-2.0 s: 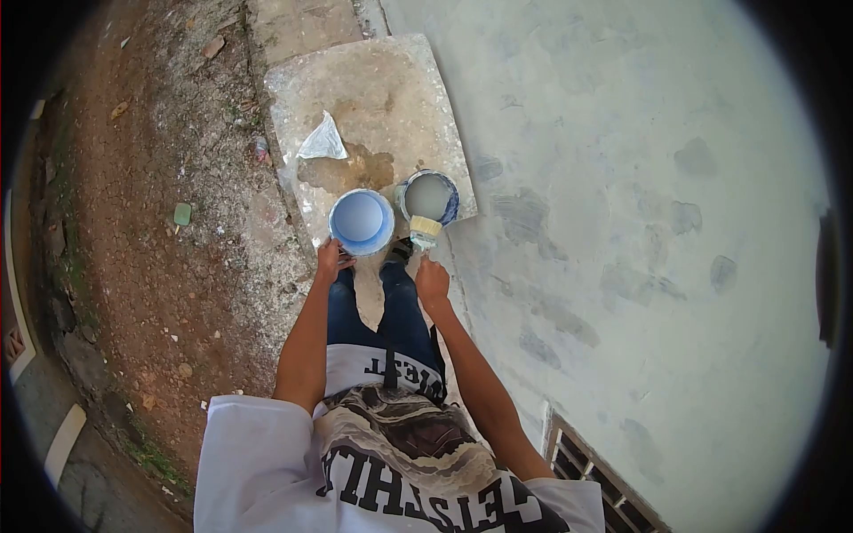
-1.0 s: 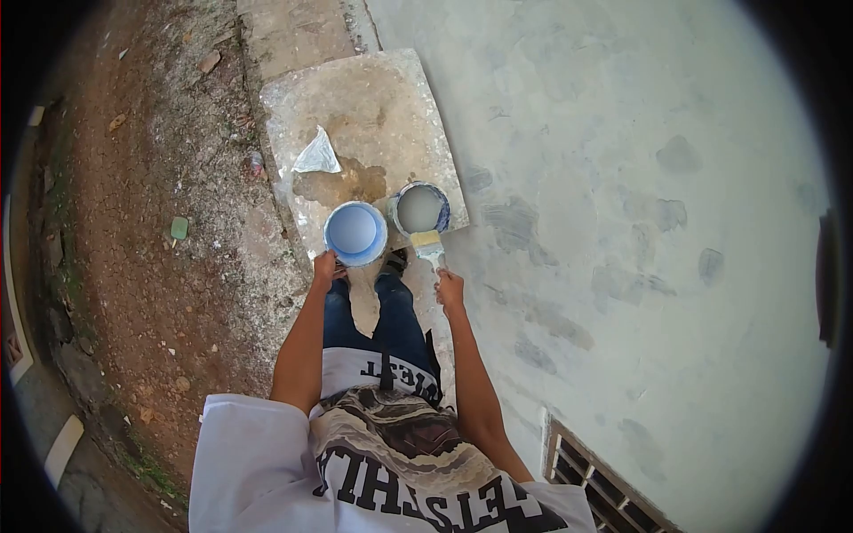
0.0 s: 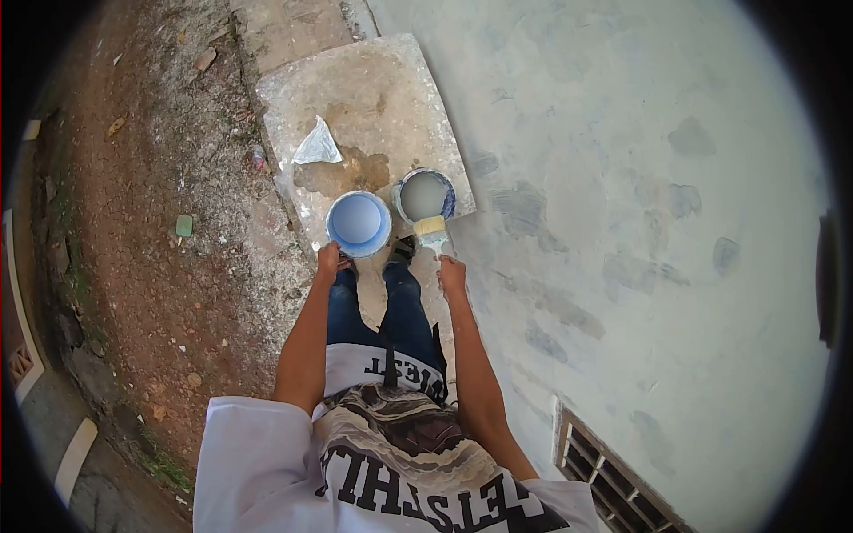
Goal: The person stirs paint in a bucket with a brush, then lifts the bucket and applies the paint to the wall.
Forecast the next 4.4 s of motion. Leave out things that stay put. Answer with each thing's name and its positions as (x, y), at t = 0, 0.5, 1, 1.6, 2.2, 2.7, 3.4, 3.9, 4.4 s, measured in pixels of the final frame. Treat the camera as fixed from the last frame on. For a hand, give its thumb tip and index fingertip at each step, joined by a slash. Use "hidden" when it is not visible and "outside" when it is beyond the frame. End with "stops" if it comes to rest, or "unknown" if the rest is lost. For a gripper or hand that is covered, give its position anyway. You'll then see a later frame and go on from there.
light blue paint bucket: (359, 224) (358, 223) (358, 224) (358, 223) (357, 224) (354, 224) (375, 235) (388, 243) (408, 250)
paintbrush: (433, 239) (440, 228) (439, 233) (432, 236) (437, 239) (443, 243) (398, 227) (367, 252) (427, 254)
left hand: (337, 243)/(343, 247) (337, 243)/(343, 247) (341, 244)/(340, 238) (341, 245)/(340, 240) (342, 244)/(341, 242) (328, 241)/(324, 230) (340, 249)/(331, 224) (346, 259)/(343, 229) (369, 269)/(363, 246)
right hand: (441, 255)/(435, 258) (441, 258)/(449, 250) (442, 265)/(449, 256) (435, 260)/(441, 254) (438, 258)/(431, 275) (449, 267)/(444, 280) (404, 250)/(404, 253) (376, 268)/(384, 268) (445, 294)/(441, 287)

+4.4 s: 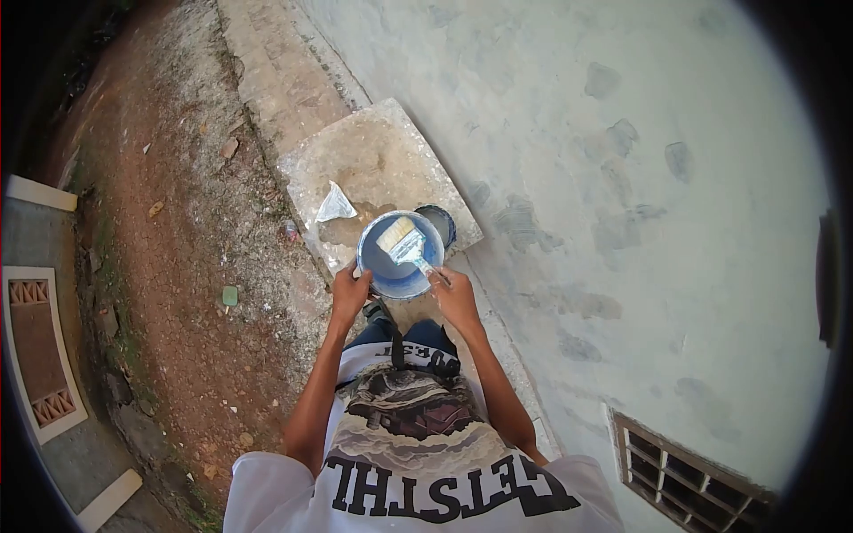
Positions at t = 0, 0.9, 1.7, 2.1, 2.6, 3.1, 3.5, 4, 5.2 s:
light blue paint bucket: (400, 255) (497, 299) (484, 311) (481, 318) (443, 312) (391, 292) (352, 277) (334, 255) (398, 169)
paintbrush: (409, 248) (508, 292) (505, 304) (468, 325) (461, 307) (385, 293) (366, 275) (325, 259) (420, 165)
left hand: (369, 271)/(365, 258) (467, 314)/(460, 296) (455, 328)/(448, 308) (456, 336)/(445, 317) (417, 333)/(404, 316) (363, 315)/(356, 301) (321, 302)/(317, 283) (304, 277)/(305, 264) (365, 179)/(371, 176)
right hand: (429, 277)/(429, 277) (507, 315)/(510, 309) (504, 330)/(508, 321) (474, 340)/(476, 337) (468, 330)/(472, 320) (413, 319)/(415, 314) (369, 297)/(377, 296) (341, 276)/(348, 267) (422, 206)/(430, 204)

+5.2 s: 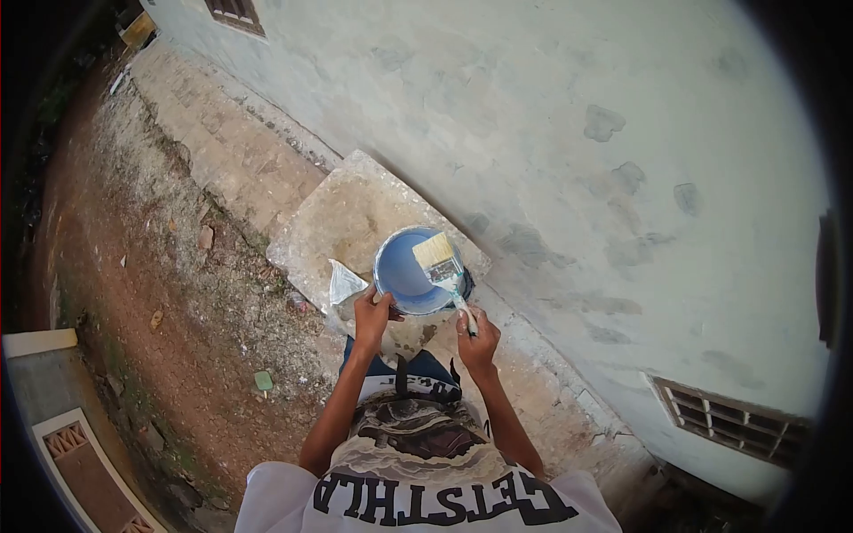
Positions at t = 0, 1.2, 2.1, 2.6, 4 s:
light blue paint bucket: (417, 270) (394, 234) (439, 215) (456, 200) (374, 235)
paintbrush: (444, 270) (407, 259) (458, 227) (492, 182) (475, 195)
left hand: (390, 294)/(392, 284) (364, 252)/(371, 248) (414, 224)/(417, 222) (437, 205)/(438, 206) (353, 248)/(350, 243)
right hand: (462, 315)/(467, 309) (425, 294)/(421, 298) (470, 262)/(454, 263) (497, 197)/(484, 195) (481, 209)/(471, 209)

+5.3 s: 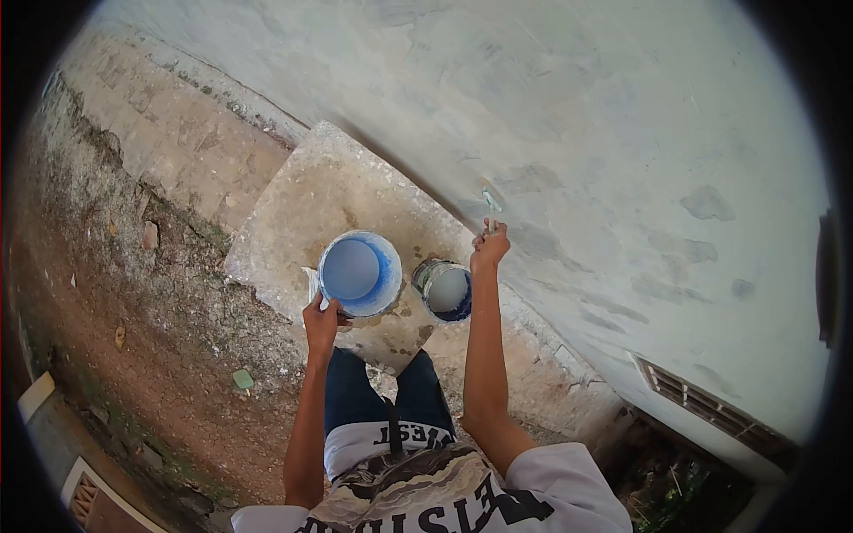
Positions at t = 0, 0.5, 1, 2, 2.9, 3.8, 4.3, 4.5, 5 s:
light blue paint bucket: (360, 273) (371, 269) (374, 275) (376, 323) (346, 372) (223, 361) (183, 364) (174, 358) (141, 330)
paintbrush: (490, 201) (504, 208) (525, 259) (360, 334) (339, 384) (215, 366) (189, 366) (169, 363) (142, 342)
left hand: (337, 301)/(331, 287) (346, 293)/(342, 281) (346, 298)/(344, 285) (345, 352)/(335, 315) (322, 403)/(308, 381) (207, 383)/(199, 361) (177, 387)/(170, 367) (166, 379)/(160, 360) (135, 354)/(133, 335)
right hand: (499, 221)/(486, 220) (516, 233)/(500, 232) (539, 308)/(516, 304) (364, 351)/(376, 351) (363, 399)/(369, 385) (232, 384)/(243, 374) (196, 384)/(204, 379) (180, 383)/(188, 375) (154, 360)/(156, 350)

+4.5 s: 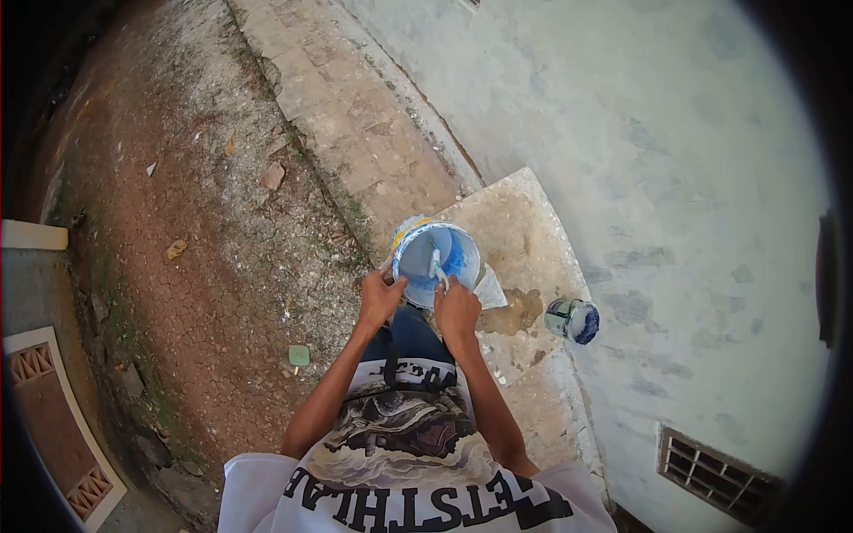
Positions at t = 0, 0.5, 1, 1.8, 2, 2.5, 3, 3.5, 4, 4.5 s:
light blue paint bucket: (436, 263) (423, 217) (427, 125) (455, 53) (452, 45) (435, 21) (421, 14) (424, 7) stops
paintbrush: (436, 263) (409, 228) (417, 132) (448, 65) (451, 41) (427, 28) (432, 0) outside outside outside
left hand: (401, 279)/(398, 259) (394, 233)/(386, 219) (400, 131)/(391, 129) (430, 54)/(425, 48) (425, 42)/(423, 41) (409, 17)/(412, 15) (396, 7)/(397, 12) (398, 1)/(399, 8) stops
right hand: (442, 285)/(450, 283) (418, 250)/(425, 244) (426, 143)/(428, 138) (453, 70)/(456, 77) (460, 45)/(462, 54) (430, 30)/(433, 39) (438, 3)/(440, 13) outside (450, 12)/(454, 9) (453, 11)/(446, 15)

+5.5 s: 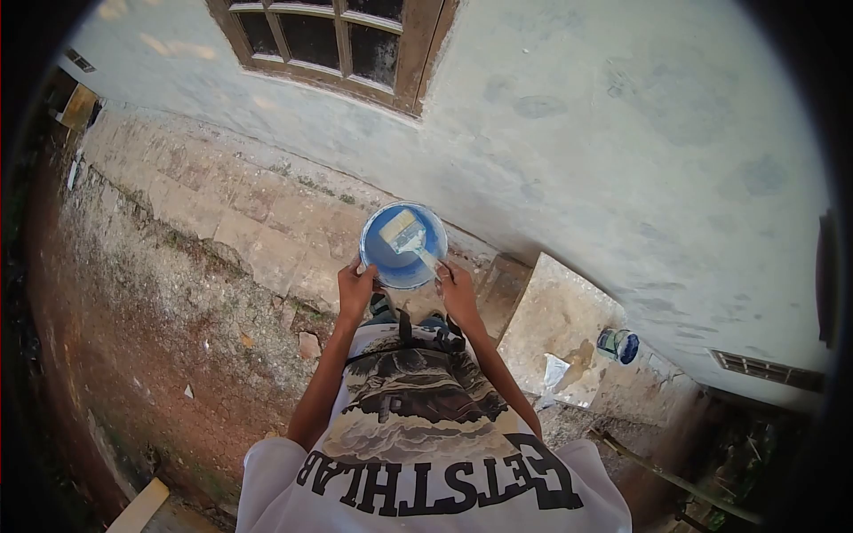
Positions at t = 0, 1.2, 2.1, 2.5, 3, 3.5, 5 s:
light blue paint bucket: (404, 245) (409, 246) (421, 246) (437, 245) (488, 243) (534, 247) (478, 239)
paintbrush: (411, 239) (437, 252) (412, 255) (446, 243) (504, 250) (535, 244) (472, 232)
left hand: (374, 265)/(372, 254) (378, 265)/(374, 251) (389, 268)/(383, 246) (406, 258)/(401, 241) (460, 244)/(457, 225) (514, 236)/(511, 227) (463, 209)/(474, 210)
right hand: (439, 267)/(431, 268) (455, 287)/(455, 283) (422, 268)/(429, 275) (461, 272)/(461, 270) (498, 266)/(503, 268) (532, 260)/(532, 264) (456, 242)/(462, 243)

